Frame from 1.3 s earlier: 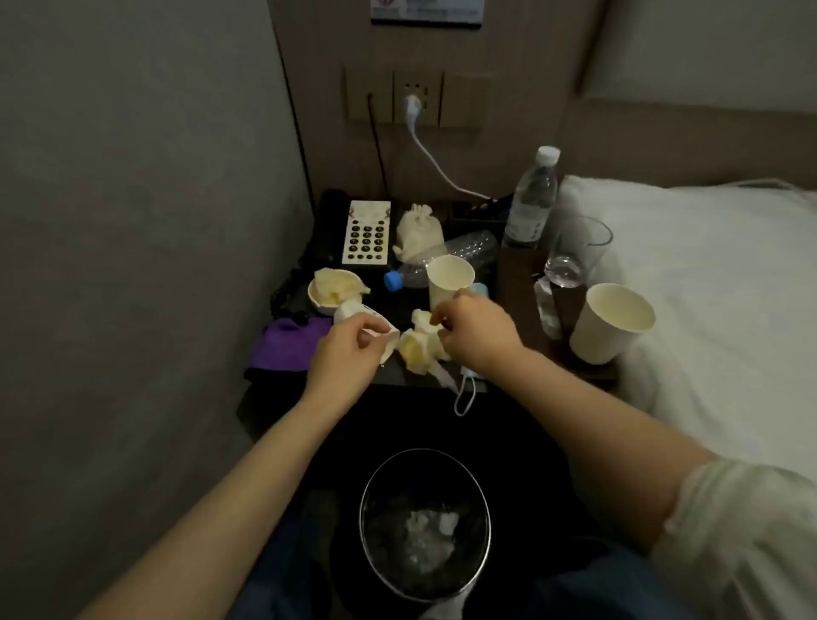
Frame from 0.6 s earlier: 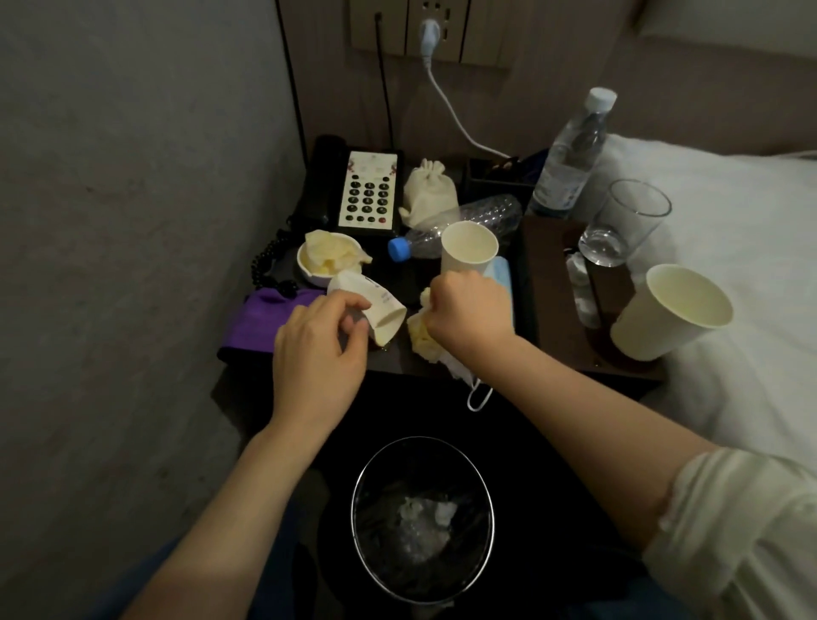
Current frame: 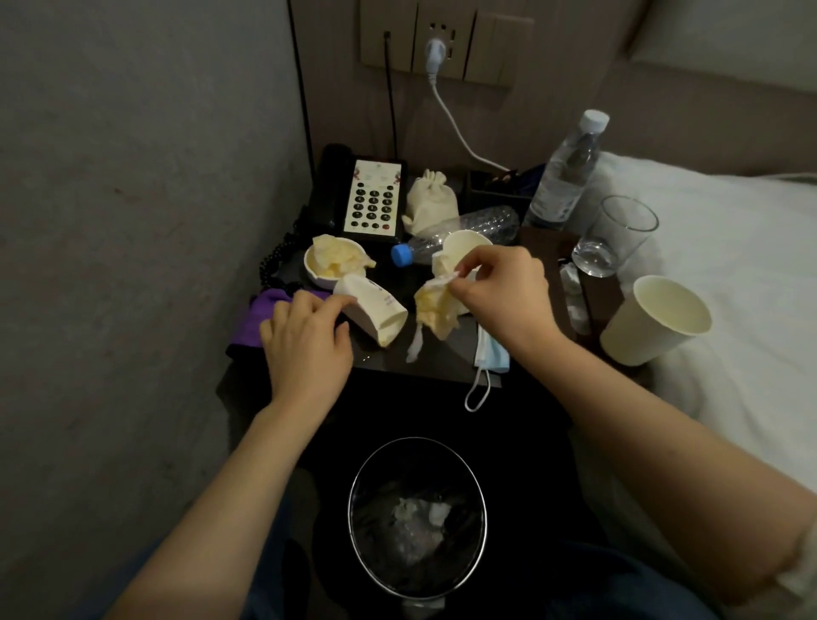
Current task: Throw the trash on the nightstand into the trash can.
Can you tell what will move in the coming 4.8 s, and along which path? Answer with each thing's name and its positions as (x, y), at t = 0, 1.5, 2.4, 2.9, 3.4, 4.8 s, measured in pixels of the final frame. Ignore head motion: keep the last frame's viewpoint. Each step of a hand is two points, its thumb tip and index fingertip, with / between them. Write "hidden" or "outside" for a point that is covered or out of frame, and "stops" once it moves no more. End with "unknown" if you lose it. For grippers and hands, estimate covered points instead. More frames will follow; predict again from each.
crumpled stained tissue: (438, 304) (358, 328) (447, 430) (415, 511) stops
small stained tissue scrap: hidden hidden (429, 370) (429, 370) (423, 368) (387, 446)
crushed paper cup: (373, 308) (340, 257) (386, 275) (378, 270) (362, 278) (391, 269)
left hand: (341, 322)/(347, 292) (341, 276)/(316, 244) (388, 299)/(361, 261) (390, 286)/(361, 261) (374, 289)/(350, 270) (401, 279)/(380, 259)
right hand: (455, 280)/(456, 281) (366, 346)/(372, 340) (461, 407)/(457, 403) (474, 309)/(493, 280) (439, 352)/(454, 348) (469, 327)/(477, 299)

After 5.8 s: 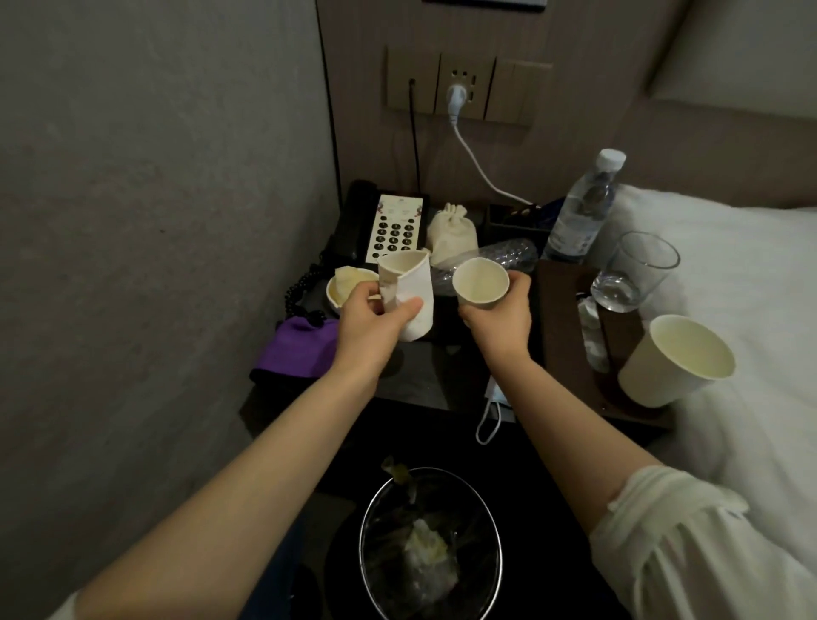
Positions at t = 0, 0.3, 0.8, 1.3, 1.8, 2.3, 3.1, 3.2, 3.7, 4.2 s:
crushed paper cup: (407, 291) (407, 240) (494, 277) (687, 254) (674, 312) (465, 410) (446, 528) stops
small white paper cup: (480, 286) (467, 310) (510, 324) (685, 285) (673, 332) (465, 436) (444, 535) stops
large white paper cup: (673, 362) (673, 362) (673, 362) (673, 362) (674, 374) (467, 490) (436, 544) stops
white ceramic ashtray: (345, 294) (345, 294) (345, 294) (345, 294) (345, 294) (345, 294) (360, 295) (362, 295) (363, 291) (450, 388)
yellowish tissue wad: (350, 281) (350, 281) (350, 281) (350, 281) (350, 281) (350, 281) (362, 289) (363, 290) (363, 287) (440, 383)
left hand: (416, 297)/(396, 282) (425, 249)/(399, 230) (531, 297)/(502, 252) (547, 300)/(541, 278) (576, 352)/(576, 323) (403, 382)/(400, 362) (379, 317)/(327, 256) (381, 321)/(335, 255) (382, 309)/(341, 250) (478, 434)/(429, 316)
right hand: (460, 305)/(497, 276) (449, 326)/(484, 294) (482, 335)/(524, 298) (677, 300)/(760, 250) (669, 343)/(731, 315) (461, 482)/(488, 416) (451, 462)/(440, 430) (450, 462)/(440, 432) (450, 451)/(441, 431) (512, 389)/(441, 400)

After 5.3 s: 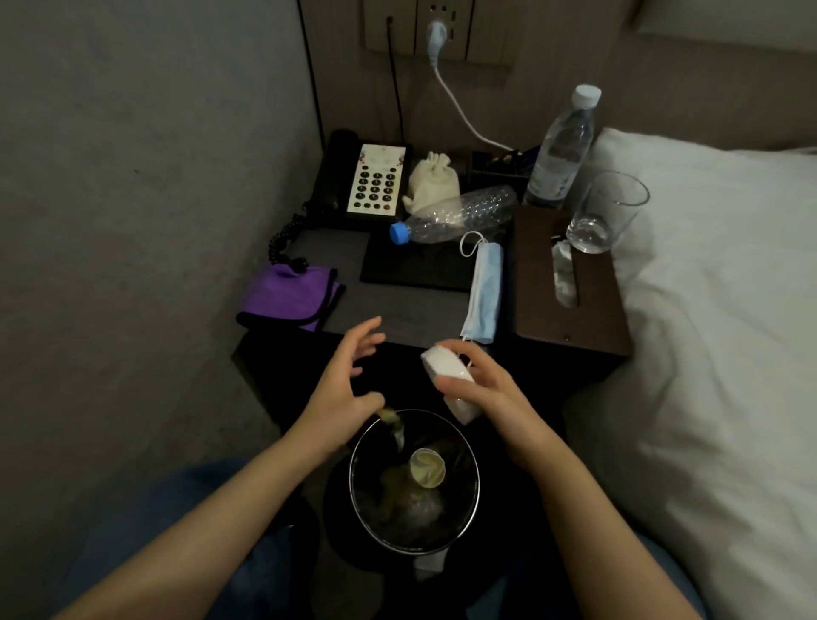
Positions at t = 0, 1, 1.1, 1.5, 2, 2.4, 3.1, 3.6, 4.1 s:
white ceramic ashtray: (451, 382) (551, 302) (547, 303) (550, 311) (522, 281) (390, 294) (393, 302) stops
left hand: (383, 405)/(384, 322) (562, 353)/(499, 226) (561, 353)/(496, 226) (576, 361)/(517, 238) (548, 320)/(485, 229) (417, 320)/(360, 255) (413, 330)/(361, 264) (434, 276)/(402, 223) (411, 253)/(403, 217)
right hand: (438, 382)/(432, 349) (583, 284)/(510, 283) (575, 286)/(509, 287) (575, 295)/(509, 297) (554, 349)/(490, 358) (505, 366)/(471, 381) (512, 365)/(474, 377) (508, 364)/(470, 375) (500, 364)/(466, 376)

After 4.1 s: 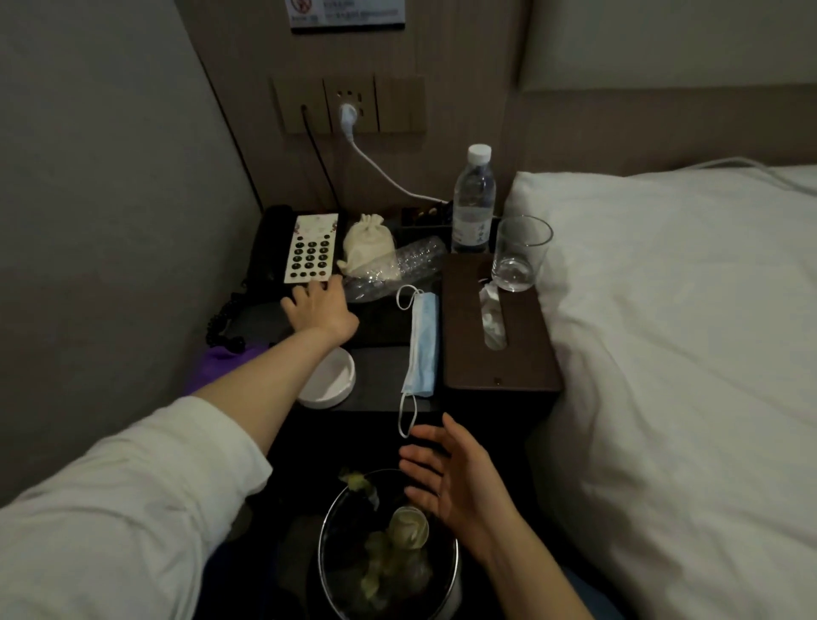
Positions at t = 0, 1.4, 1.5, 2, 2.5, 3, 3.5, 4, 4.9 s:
empty plastic bottle with blue cap: (392, 271) (324, 448) (342, 489) (380, 521) stops
blue face mask: (421, 344) (421, 344) (421, 344) (421, 344) (421, 344) (424, 328) (404, 378) (367, 489) (415, 485)
left hand: (346, 316)/(335, 282) (301, 377)/(303, 349) (338, 434)/(339, 408) (370, 447)/(369, 410) (404, 371)/(412, 351) (430, 356)/(429, 347) (398, 424)/(401, 386) (373, 520)/(364, 499) (407, 540)/(407, 493)
right hand: (438, 418)/(406, 436) (470, 403)/(438, 405) (470, 406)/(439, 407) (459, 405)/(431, 410) (461, 407)/(432, 412) (457, 405)/(429, 410) (455, 408)/(427, 415) (456, 410)/(428, 419) (451, 416)/(423, 422)

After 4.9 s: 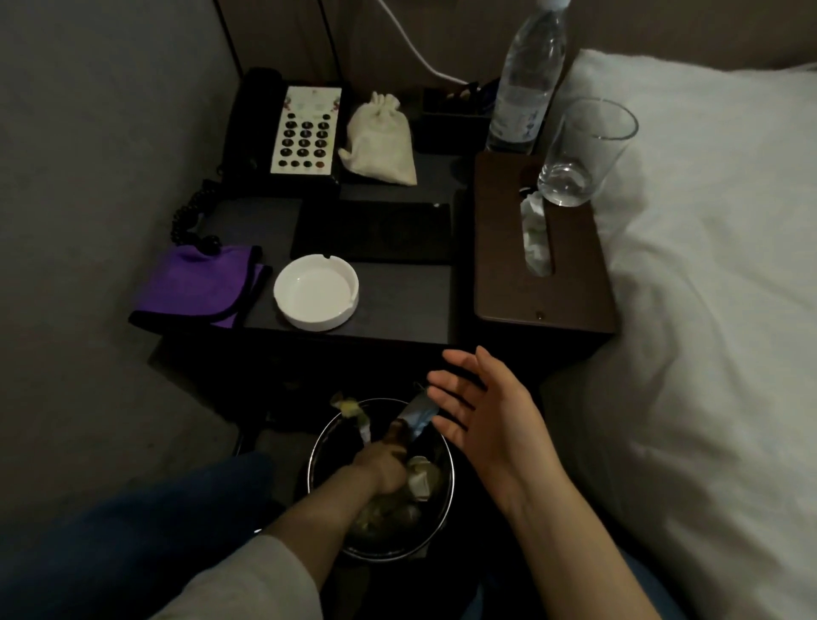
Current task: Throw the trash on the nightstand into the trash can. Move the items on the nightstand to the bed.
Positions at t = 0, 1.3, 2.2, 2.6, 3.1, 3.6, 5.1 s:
white ceramic ashtray: (317, 291) (317, 291) (317, 291) (317, 291) (328, 287) (335, 276) (599, 151)
blue face mask: (415, 418) (372, 471) (372, 471) (372, 471) (372, 471) (372, 471) hidden
clear drinking glass: (585, 152) (585, 152) (585, 152) (585, 152) (585, 152) (585, 152) (660, 113)
left hand: (402, 469)/(403, 423) (346, 412)/(345, 397) (382, 448)/(376, 434) (388, 376)/(390, 347) (355, 319)/(304, 234) (365, 312)/(318, 221) (673, 182)/(603, 35)
right hand: (475, 351)/(439, 356) (464, 353)/(435, 357) (463, 348)/(432, 362) (459, 347)/(426, 364) (458, 357)/(427, 374) (504, 312)/(480, 307) (619, 124)/(682, 96)

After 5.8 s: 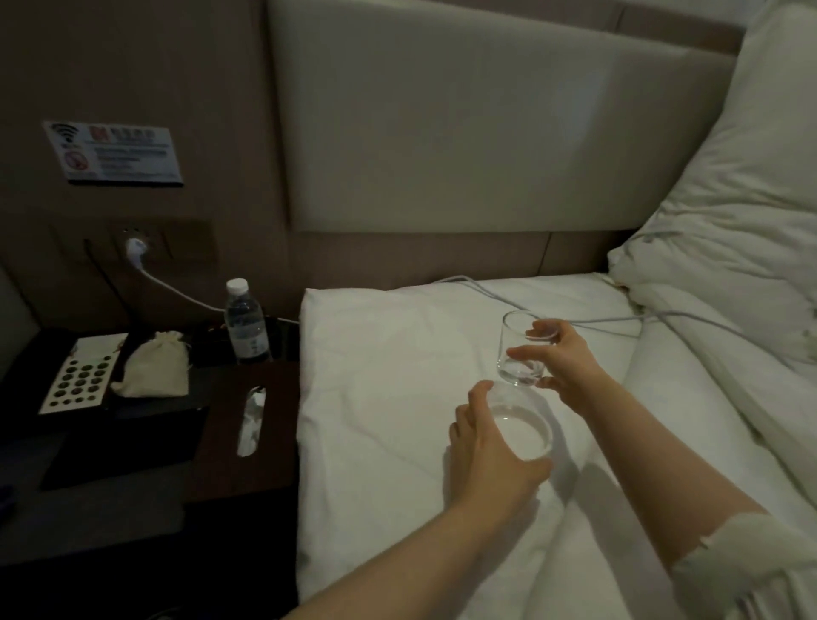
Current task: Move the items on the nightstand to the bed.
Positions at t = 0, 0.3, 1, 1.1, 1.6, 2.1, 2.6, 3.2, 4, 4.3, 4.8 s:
white ceramic ashtray: (520, 426) (561, 435) (545, 427) stops
clear drinking glass: (525, 348) (542, 368) (523, 375) stops
brown tissue box: (249, 424) (249, 424) (249, 424) (249, 424) (249, 424) (247, 425) (249, 424) (243, 441) (278, 389) (388, 391) (466, 409)
left hand: (552, 457)/(494, 381) (601, 459)/(535, 392) (565, 419)/(494, 387) (561, 439)/(491, 393) (324, 404)/(326, 386) (206, 457)/(201, 460) (209, 433)/(213, 462) (189, 460)/(196, 477) (217, 411)/(215, 410) (356, 415)/(345, 410) (447, 440)/(430, 429)
right hand: (506, 356)/(529, 329) (527, 380)/(543, 351) (511, 386)/(546, 352) (513, 382)/(553, 347) (389, 339)/(411, 282) (261, 438)/(283, 395) (246, 434)/(279, 408) (246, 436)/(281, 410) (276, 386)/(315, 369) (350, 390)/(409, 367) (419, 411)/(451, 365)

